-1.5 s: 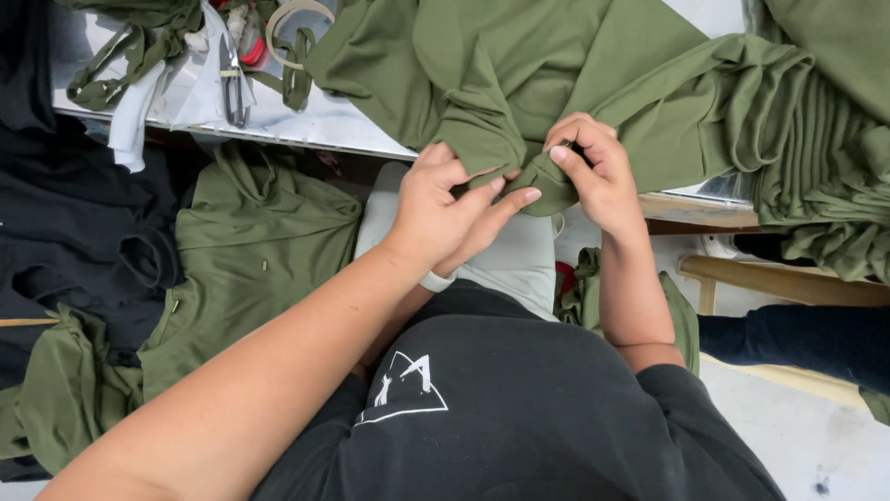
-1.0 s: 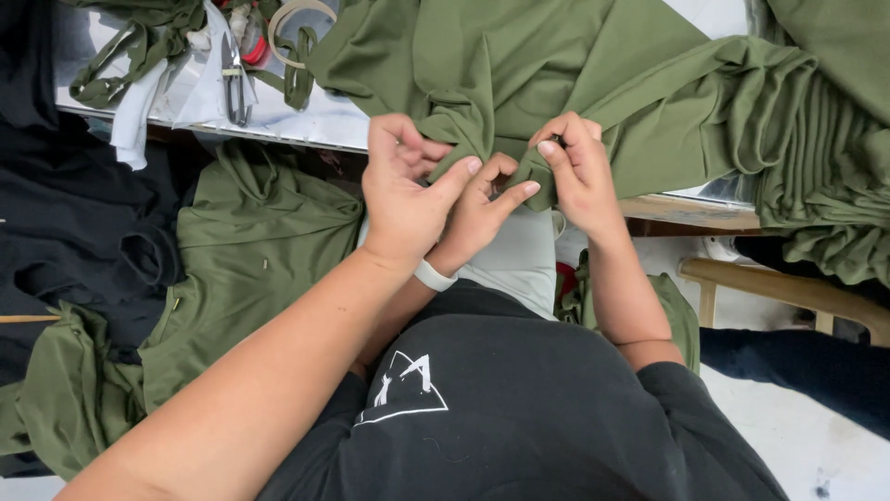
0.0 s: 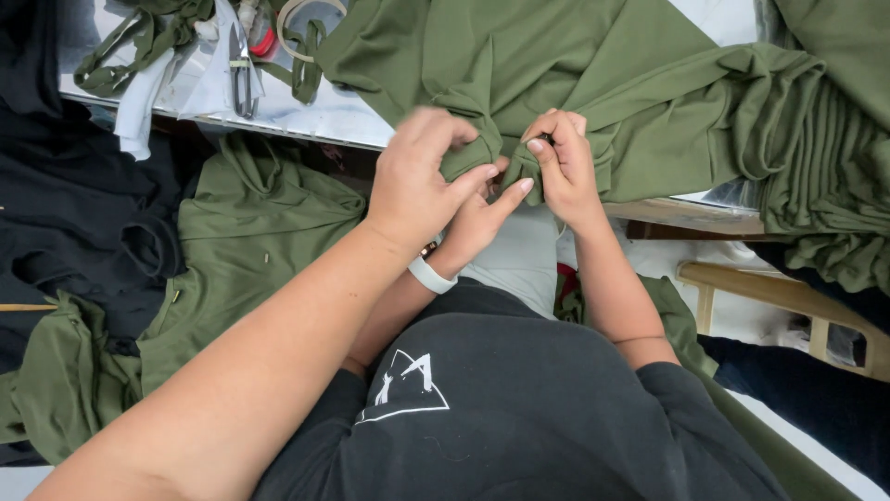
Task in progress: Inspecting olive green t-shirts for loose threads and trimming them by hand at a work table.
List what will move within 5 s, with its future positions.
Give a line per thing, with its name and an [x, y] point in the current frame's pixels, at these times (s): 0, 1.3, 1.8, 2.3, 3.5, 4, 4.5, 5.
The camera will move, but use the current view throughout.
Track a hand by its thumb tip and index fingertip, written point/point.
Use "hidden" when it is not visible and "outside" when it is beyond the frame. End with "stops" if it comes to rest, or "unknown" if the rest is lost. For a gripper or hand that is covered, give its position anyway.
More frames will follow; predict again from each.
left hand: [503, 172]/[482, 149] [514, 171]/[500, 155] [506, 165]/[498, 167] [283, 218]/[276, 166] [520, 185]/[502, 186] [509, 181]/[503, 191] stops
right hand: [534, 137]/[526, 144] [542, 134]/[527, 141] [537, 130]/[530, 133] [532, 142]/[526, 147] [534, 168]/[532, 166] [545, 164]/[538, 158] [619, 182]/[587, 180] [523, 187]/[525, 161]

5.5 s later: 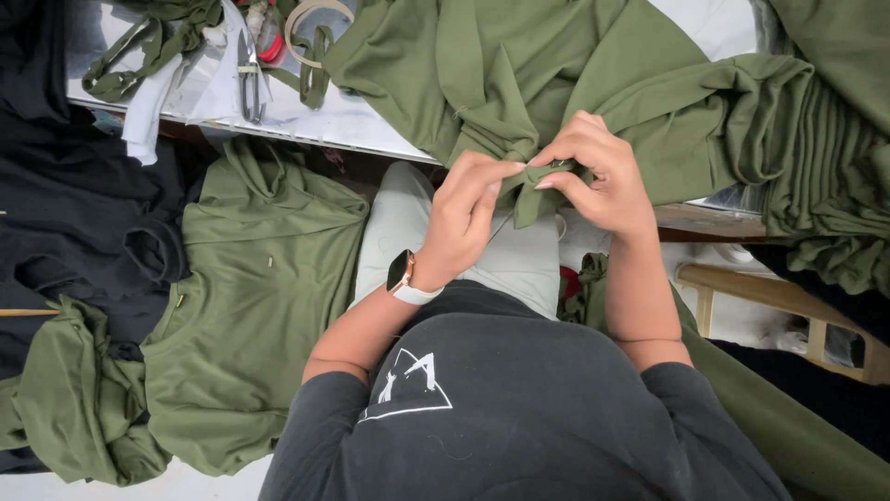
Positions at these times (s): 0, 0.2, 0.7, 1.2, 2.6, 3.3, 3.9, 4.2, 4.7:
left hand: [489, 174]/[521, 163] [526, 198]/[515, 167] [524, 196]/[522, 189] [528, 196]/[522, 195] [499, 196]/[519, 192] [495, 194]/[496, 189] [506, 193]/[498, 182] [508, 191]/[507, 184] [506, 193]/[504, 189]
right hand: [536, 181]/[533, 163] [537, 182]/[537, 164] [546, 177]/[544, 172] [542, 175]/[541, 174] [551, 188]/[540, 188] [528, 185]/[521, 176] stops

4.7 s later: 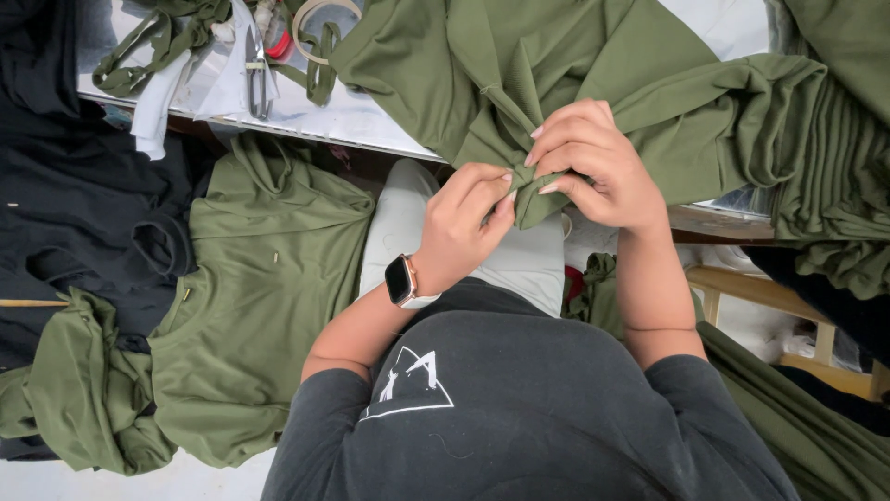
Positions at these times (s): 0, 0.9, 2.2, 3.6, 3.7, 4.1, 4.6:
left hand: [512, 190]/[511, 185] [512, 189]/[511, 186] [494, 195]/[504, 185] [502, 194]/[481, 194] [507, 197]/[482, 195] [494, 189]/[487, 192] [496, 186]/[488, 181]
right hand: [540, 190]/[532, 177] [536, 196]/[533, 181] [530, 169]/[532, 174] [515, 156]/[509, 165] [514, 156]/[508, 165] [515, 157]/[511, 168] [508, 164]/[506, 169]

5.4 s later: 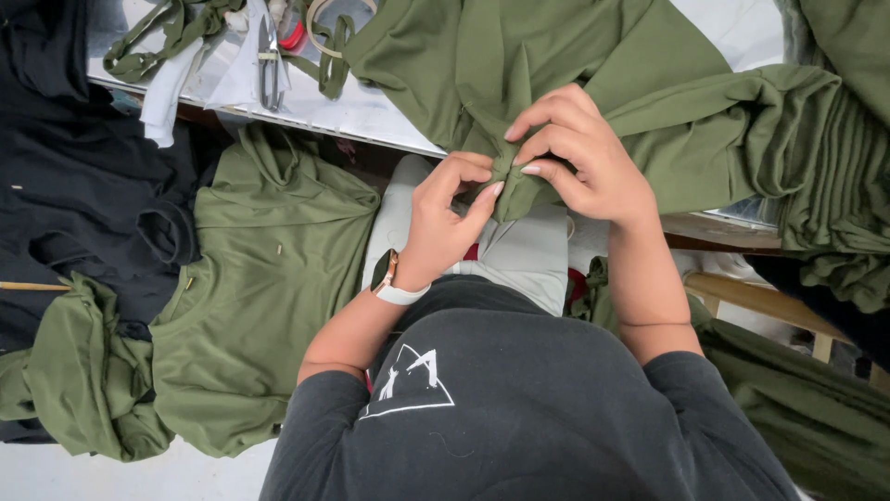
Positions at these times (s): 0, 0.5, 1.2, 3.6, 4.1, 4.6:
olive green t-shirt: [570, 81] [569, 86] [566, 90] [669, 56] outside outside
left hand: [496, 185]/[485, 182] [499, 183]/[491, 182] [492, 177]/[486, 182] outside outside outside
right hand: [528, 156]/[522, 164] [521, 172]/[516, 179] [532, 169]/[508, 187] unknown

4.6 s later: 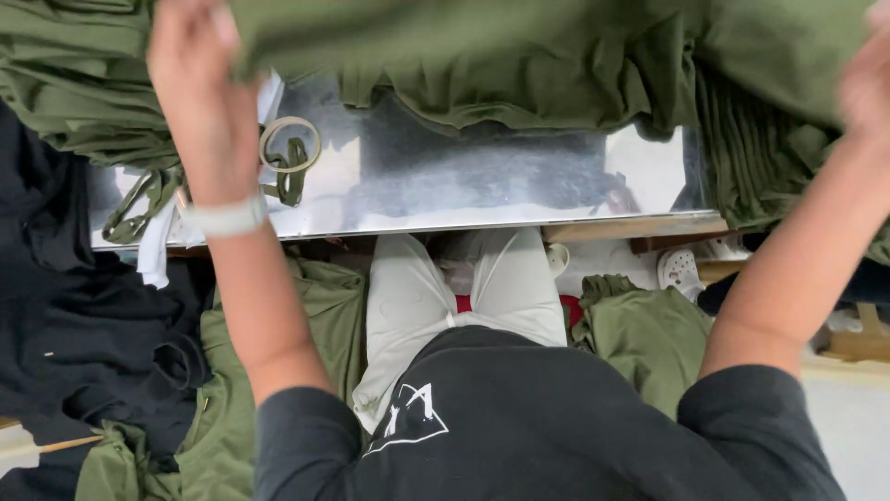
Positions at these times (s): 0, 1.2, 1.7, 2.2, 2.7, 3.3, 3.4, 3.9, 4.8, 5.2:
olive green t-shirt: [528, 42] [489, 113] [520, 110] [518, 115] [519, 121] [515, 122] stops
left hand: [248, 51]/[225, 17] [329, 182]/[301, 148] [391, 195]/[371, 165] [427, 206]/[422, 175] [424, 200]/[428, 187] [414, 196]/[421, 194] [414, 195]/[419, 193] [404, 191]/[409, 192] [403, 192]/[411, 191] [398, 195]/[404, 191]
right hand: [858, 58]/[883, 11] [608, 158]/[657, 125] [661, 141]/[711, 93] [443, 205]/[451, 165] [444, 213]/[448, 175] [438, 191]/[435, 187] [440, 187]/[436, 185] [422, 189]/[418, 175] [425, 186]/[422, 179] [420, 190]/[411, 172]

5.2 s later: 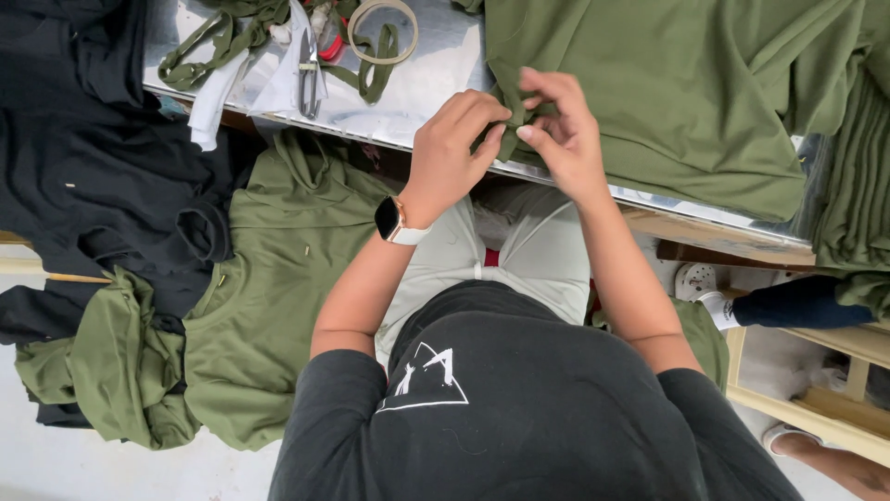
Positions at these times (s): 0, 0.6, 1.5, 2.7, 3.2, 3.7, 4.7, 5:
left hand: [497, 123]/[505, 119] [482, 156]/[474, 151] [504, 148]/[494, 156] [505, 141]/[498, 151] [507, 139]/[495, 151] [504, 136]/[507, 140] [508, 130]/[505, 139] [508, 130]/[502, 141]
right hand: [521, 125]/[519, 100] [515, 136]/[500, 133] [515, 128]/[520, 106] [521, 122]/[537, 112] [515, 122]/[529, 131] [523, 121]/[527, 122] [527, 122]/[531, 126] [526, 123]/[535, 131]

